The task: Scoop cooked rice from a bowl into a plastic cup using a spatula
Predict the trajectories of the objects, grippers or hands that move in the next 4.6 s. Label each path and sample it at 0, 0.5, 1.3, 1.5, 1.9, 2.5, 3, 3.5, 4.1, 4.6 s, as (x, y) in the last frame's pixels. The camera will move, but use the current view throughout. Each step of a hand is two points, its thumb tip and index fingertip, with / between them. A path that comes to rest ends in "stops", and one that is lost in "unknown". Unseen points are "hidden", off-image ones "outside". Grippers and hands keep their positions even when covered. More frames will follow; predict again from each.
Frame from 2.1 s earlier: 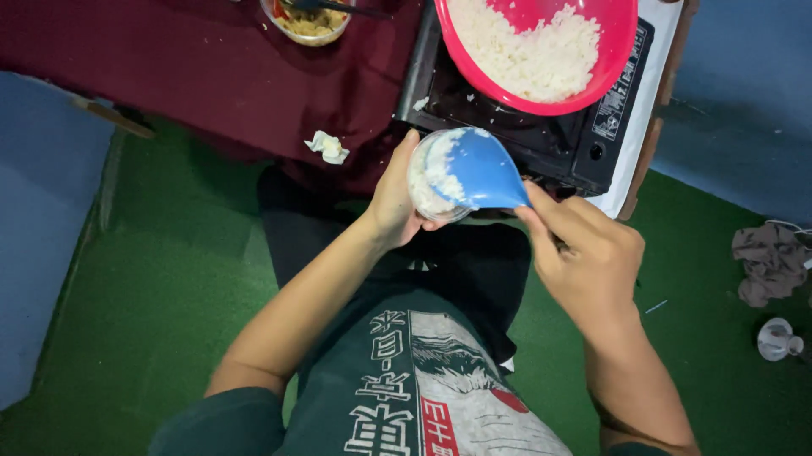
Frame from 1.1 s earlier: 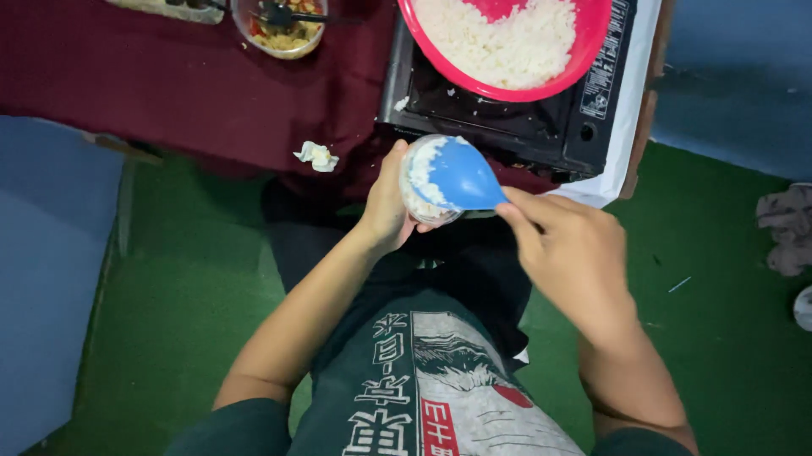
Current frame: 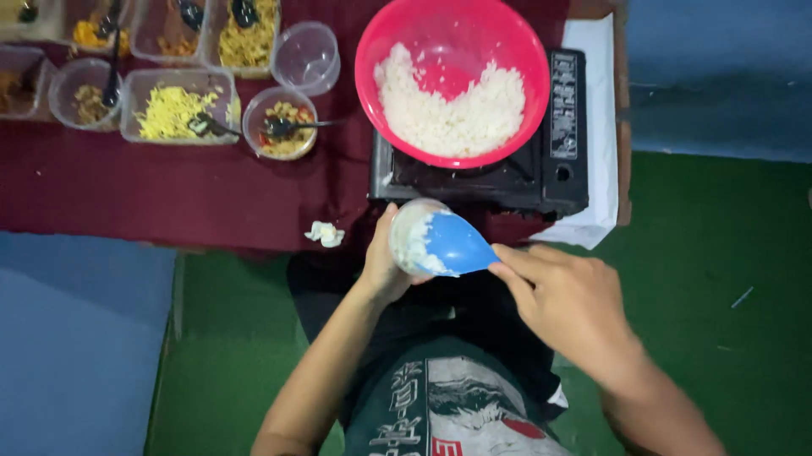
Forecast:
blue rice spatula: (457, 246) (461, 227) (440, 242) (446, 222) (439, 231) (433, 239) (438, 233) (431, 241) (451, 221) (441, 232)
left hand: (393, 195)/(434, 227) (392, 217)/(433, 197) (377, 203)/(432, 216) (382, 206)/(430, 212) (374, 201)/(427, 209) (377, 203)/(428, 215) (379, 205)/(424, 215) (378, 194)/(406, 222) (367, 199)/(413, 228) (371, 201)/(421, 222)
right hand: (496, 268)/(483, 250) (503, 253)/(492, 235) (486, 261)/(472, 246) (494, 250)/(484, 232) (486, 252)/(476, 240) (477, 256)/(468, 245) (480, 257)/(471, 243) (474, 265)/(467, 251) (498, 245)/(487, 231) (489, 247)/(476, 238)

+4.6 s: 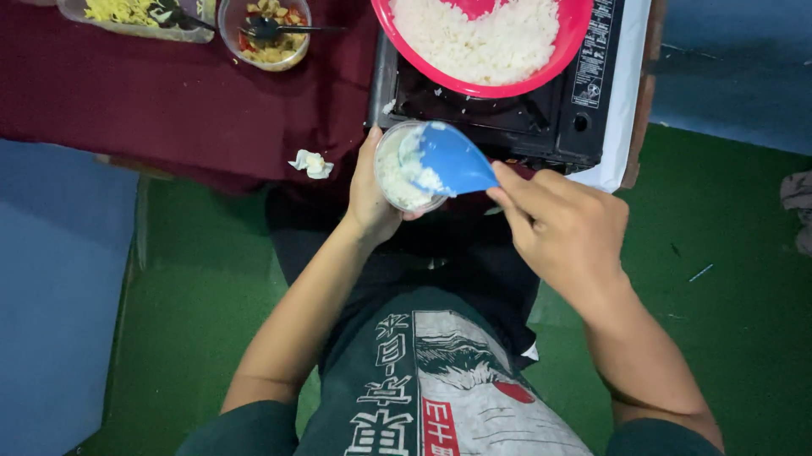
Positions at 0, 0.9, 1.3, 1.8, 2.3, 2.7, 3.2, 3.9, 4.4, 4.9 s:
clear plastic cup of rice: (411, 167) (415, 171) (414, 169) (413, 168) (417, 163) (420, 166) (420, 165) (418, 161) (424, 149) (421, 153)
blue rice spatula: (453, 162) (441, 171) (441, 168) (447, 169) (455, 162) (464, 153) (460, 164) (459, 153) stops
left hand: (373, 118)/(427, 151) (380, 129)/(421, 156) (380, 131)/(416, 160) (381, 121)/(422, 153) (390, 117)/(428, 149) (393, 118)/(433, 151) (391, 123)/(442, 136) (388, 121)/(436, 142) (395, 133)/(439, 133) (378, 121)/(435, 138)
right hand: (504, 184)/(491, 172) (489, 194)/(479, 181) (487, 196)/(476, 176) (489, 197)/(481, 179) (496, 193)/(488, 176) (504, 187)/(498, 168) (499, 194)/(496, 168) (498, 186)/(497, 158) stops

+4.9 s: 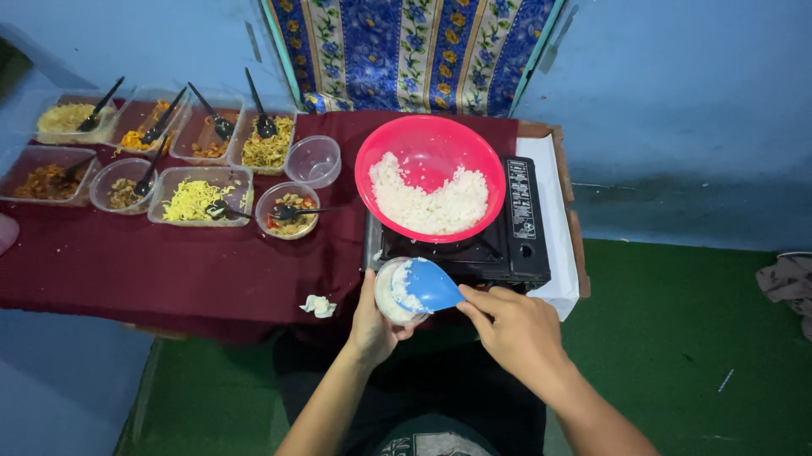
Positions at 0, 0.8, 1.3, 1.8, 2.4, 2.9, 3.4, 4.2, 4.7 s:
clear plastic cup of rice: (403, 291) (420, 293) (425, 284) (423, 288) (417, 298) (414, 291) (399, 299) (404, 300) (392, 292)
blue rice spatula: (430, 286) (457, 277) (462, 274) (459, 278) (451, 292) (447, 285) (430, 287) (427, 275) (454, 192)
left hand: (368, 270)/(414, 278) (390, 268)/(437, 277) (396, 267)/(432, 262) (393, 263)/(439, 265) (388, 274)/(429, 278) (385, 275)/(419, 271) (363, 268)/(398, 297) (368, 275)/(408, 288) (353, 278)/(402, 278)
right hand: (464, 307)/(460, 287) (490, 300)/(485, 279) (496, 294)/(488, 275) (493, 296)/(486, 279) (485, 308)/(477, 291) (483, 306)/(479, 288) (470, 305)/(459, 293) (465, 295)/(459, 282) (493, 218)/(483, 201)

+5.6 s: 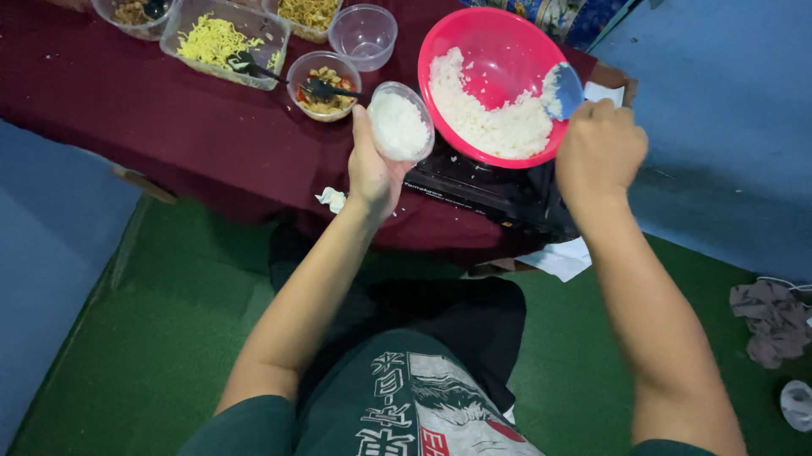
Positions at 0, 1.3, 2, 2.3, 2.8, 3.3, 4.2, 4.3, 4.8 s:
clear plastic cup of rice: (400, 123) (398, 115) (403, 158) (399, 176) (408, 197) (411, 201) (414, 200) (412, 204) (414, 207)
blue rice spatula: (566, 92) (515, 115) (437, 138) (427, 153) (439, 170) (437, 186) (441, 204) (446, 216) (452, 210)
left hand: (357, 106)/(391, 97) (361, 90)/(390, 86) (360, 131)/(414, 141) (358, 149)/(414, 158) (371, 165)/(426, 179) (379, 167)/(432, 182) (377, 176)/(429, 186) stops
right hand: (590, 116)/(590, 121) (543, 136)/(538, 135) (484, 172)/(474, 163) (481, 181)/(462, 173) (488, 202)/(478, 195) (489, 213)/(474, 211) (489, 240)/(473, 224) (494, 251)/(477, 236) (498, 236)/(481, 224)

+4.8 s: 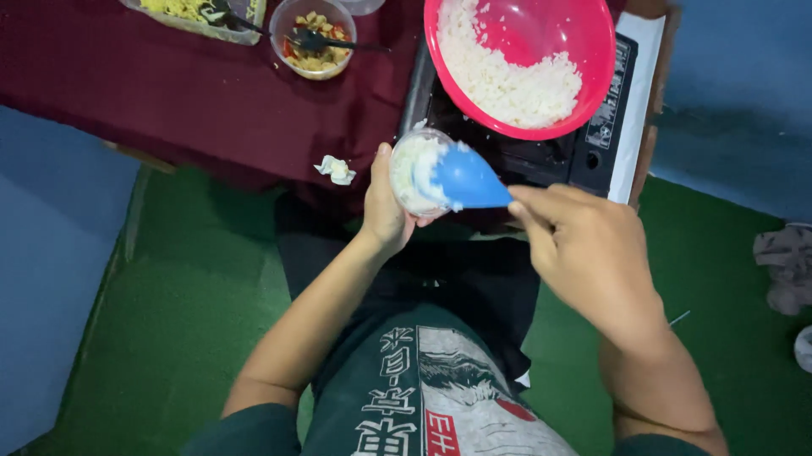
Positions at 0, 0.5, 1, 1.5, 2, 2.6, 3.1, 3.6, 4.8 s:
clear plastic cup of rice: (424, 174) (425, 174) (407, 164) (404, 166) (399, 170) (413, 183) (410, 170) (410, 181) (414, 182)
blue rice spatula: (468, 179) (459, 175) (440, 185) (434, 174) (455, 165) (451, 170) (475, 134) (433, 180) (445, 186)
left hand: (385, 144)/(444, 151) (390, 141)/(439, 151) (363, 145)/(395, 132) (358, 149)/(389, 130) (358, 151)/(409, 143) (375, 154)/(428, 166) (364, 152)/(424, 141) (371, 152)/(421, 156) (378, 154)/(438, 158)
right hand: (521, 207)/(501, 193) (506, 199)/(495, 192) (489, 215)/(472, 200) (477, 210)/(465, 195) (504, 207)/(494, 186) (506, 199)/(486, 192) (539, 170)/(529, 152) (506, 191)/(467, 186) (495, 214)/(479, 200)

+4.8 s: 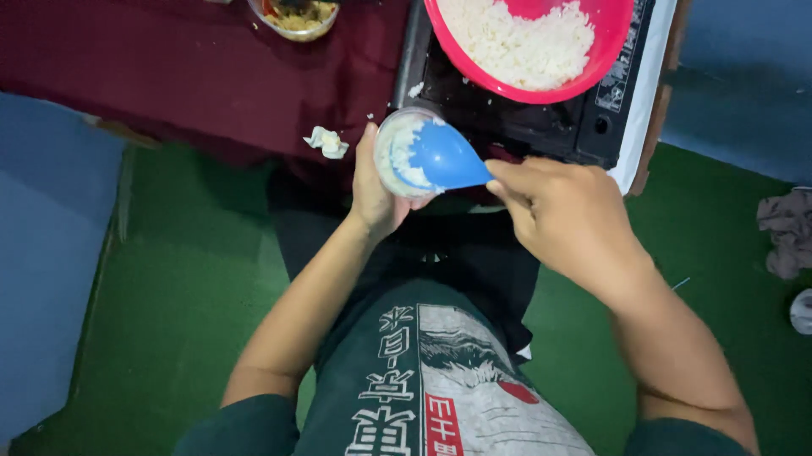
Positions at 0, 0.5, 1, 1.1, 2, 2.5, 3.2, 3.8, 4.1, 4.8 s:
clear plastic cup of rice: (411, 153) (406, 162) (412, 163) (413, 167) (414, 163) (416, 164) (407, 152) (407, 156) (407, 146) (392, 144)
blue rice spatula: (445, 157) (445, 139) (437, 166) (445, 150) (446, 159) (464, 141) (437, 168) (441, 162) (430, 171) (425, 145)
left hand: (372, 123)/(436, 126) (365, 122)/(427, 124) (369, 117)/(429, 124) (371, 123)/(431, 130) (381, 128)/(437, 143) (377, 118)/(439, 133) (364, 128)/(390, 112) (365, 131)/(393, 116) (373, 138)/(402, 116) (343, 115)/(403, 119)
right hand: (499, 186)/(481, 172) (545, 143)/(491, 136) (524, 158)/(480, 156) (530, 154)/(487, 147) (505, 181)/(486, 165) (522, 176)/(506, 161) (483, 201)/(473, 190) (484, 203)/(475, 191) (473, 203)/(465, 192) (471, 185)/(464, 169)

